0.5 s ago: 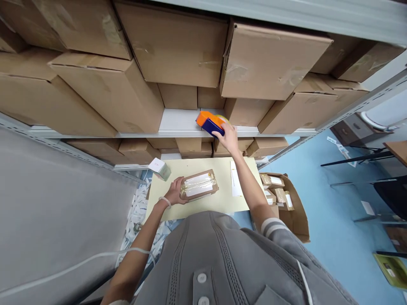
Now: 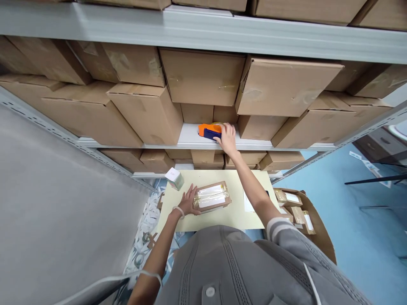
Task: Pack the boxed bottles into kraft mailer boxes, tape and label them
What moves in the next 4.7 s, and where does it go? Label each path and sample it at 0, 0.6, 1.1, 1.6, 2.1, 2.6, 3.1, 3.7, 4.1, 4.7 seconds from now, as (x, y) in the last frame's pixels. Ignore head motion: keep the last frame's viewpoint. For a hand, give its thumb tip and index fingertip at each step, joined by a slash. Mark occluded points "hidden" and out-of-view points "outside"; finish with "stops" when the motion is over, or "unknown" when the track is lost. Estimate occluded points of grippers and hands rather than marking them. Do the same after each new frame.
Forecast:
kraft mailer box: (212, 197) (210, 199) (211, 197) (212, 197) (214, 202) (222, 188) (216, 200) (209, 211) (155, 255) outside
left hand: (201, 215)/(197, 187) (205, 199)/(197, 191) (200, 194)/(190, 191) (207, 199)/(194, 193) (204, 200)/(197, 196) (189, 189)/(195, 188) (195, 197)/(198, 194) (196, 217)/(190, 204) (140, 302)/(130, 290) outside
right hand: (216, 136)/(220, 128) (219, 193)/(225, 190) (222, 190)/(224, 189) (216, 196)/(226, 191) (227, 194)/(229, 194) (254, 189)/(246, 192) unknown

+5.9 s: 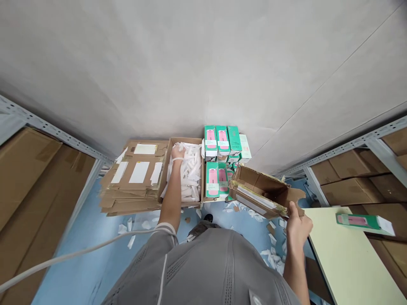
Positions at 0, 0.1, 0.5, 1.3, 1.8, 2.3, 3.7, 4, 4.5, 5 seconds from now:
kraft mailer box: (263, 192) (262, 191) (252, 189) (249, 192) (251, 193) (251, 194) (253, 197) (250, 194) (252, 196) (260, 201)
crumpled white packing paper: (179, 148) (174, 146) (234, 167) (253, 192) (242, 188) (244, 190) (247, 192) (243, 191) hidden hidden
crumpled white packing paper: hidden hidden hidden hidden hidden hidden (176, 155) (178, 143) (261, 194) (258, 203)
left hand: (184, 146)/(181, 148) (180, 144)/(177, 146) (230, 167)/(226, 166) (250, 189)/(254, 198) (231, 166)/(236, 156) (190, 171)/(186, 160) (178, 158)/(178, 155) (180, 147)/(180, 142) (255, 190)/(264, 191) (263, 202)/(270, 196)

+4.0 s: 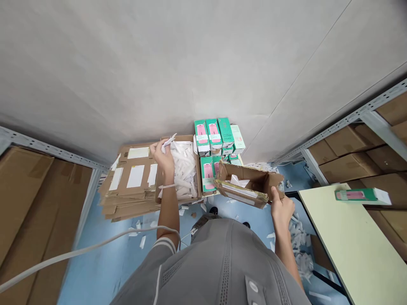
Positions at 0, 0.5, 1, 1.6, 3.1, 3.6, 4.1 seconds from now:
kraft mailer box: (245, 184) (247, 185) (256, 189) (345, 222) (395, 249) (393, 248) (381, 249)
crumpled white packing paper: (169, 142) (255, 182) (258, 191) (363, 228) outside stops
left hand: (169, 146)/(169, 141) (248, 180)/(256, 179) (258, 190)/(264, 183) (329, 204)/(328, 201) unknown
right hand: (273, 189)/(271, 198) (275, 190)/(269, 201) (287, 196)/(279, 207) (396, 260)/(371, 262) outside (377, 256)/outside (361, 254)/(402, 255)

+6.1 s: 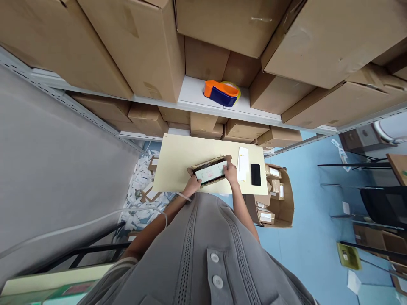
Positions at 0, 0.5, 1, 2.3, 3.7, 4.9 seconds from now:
kraft mailer box: (211, 171) (211, 167) (211, 168) (209, 169) (206, 161) (206, 161)
left hand: (201, 180)/(199, 179) (199, 176)/(197, 168) (185, 172)/(194, 165) (195, 175)/(198, 163) (197, 162)/(189, 144) (206, 172)/(206, 159)
right hand: (225, 167)/(224, 160) (227, 166)/(228, 157) (229, 171)/(230, 164) (225, 179)/(225, 171) (220, 166)/(219, 165) (218, 165)/(224, 157)

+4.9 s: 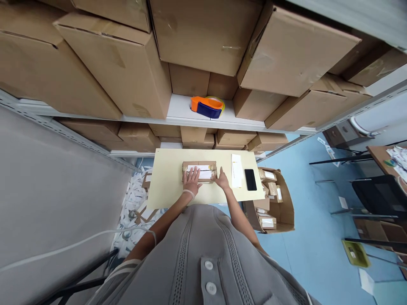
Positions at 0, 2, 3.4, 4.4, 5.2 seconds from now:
orange and blue tape dispenser: (207, 107) (212, 168) (197, 169) (198, 170) (237, 166)
left hand: (200, 183)/(200, 169) (200, 160)/(201, 160) unknown
right hand: (212, 175)/(217, 166) (220, 157)/(220, 169) (202, 158)/(205, 169) (201, 159)/(205, 169) (240, 156)/(243, 163)

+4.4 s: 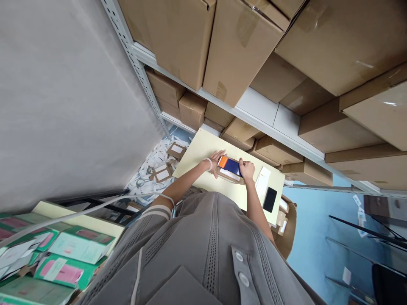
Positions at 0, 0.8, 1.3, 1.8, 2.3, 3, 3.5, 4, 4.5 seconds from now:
orange and blue tape dispenser: (230, 166) (268, 181) (258, 178) (253, 176) (253, 190) (285, 152) (270, 111) stops
left hand: (224, 167)/(223, 154) (215, 173)/(224, 156) (215, 174)/(224, 156) (215, 174)/(224, 156) (215, 174)/(223, 156) (215, 174)/(224, 156) (214, 174)/(224, 155) (222, 165)/(212, 148) (229, 165)/(223, 162)
right hand: (241, 158)/(239, 169) (278, 174)/(277, 182) (265, 170)/(267, 175) (261, 170)/(262, 172) (267, 186)/(266, 191) (297, 161)/(289, 161) (278, 120)/(281, 114) (261, 162)/(264, 163) (237, 170)/(240, 173)

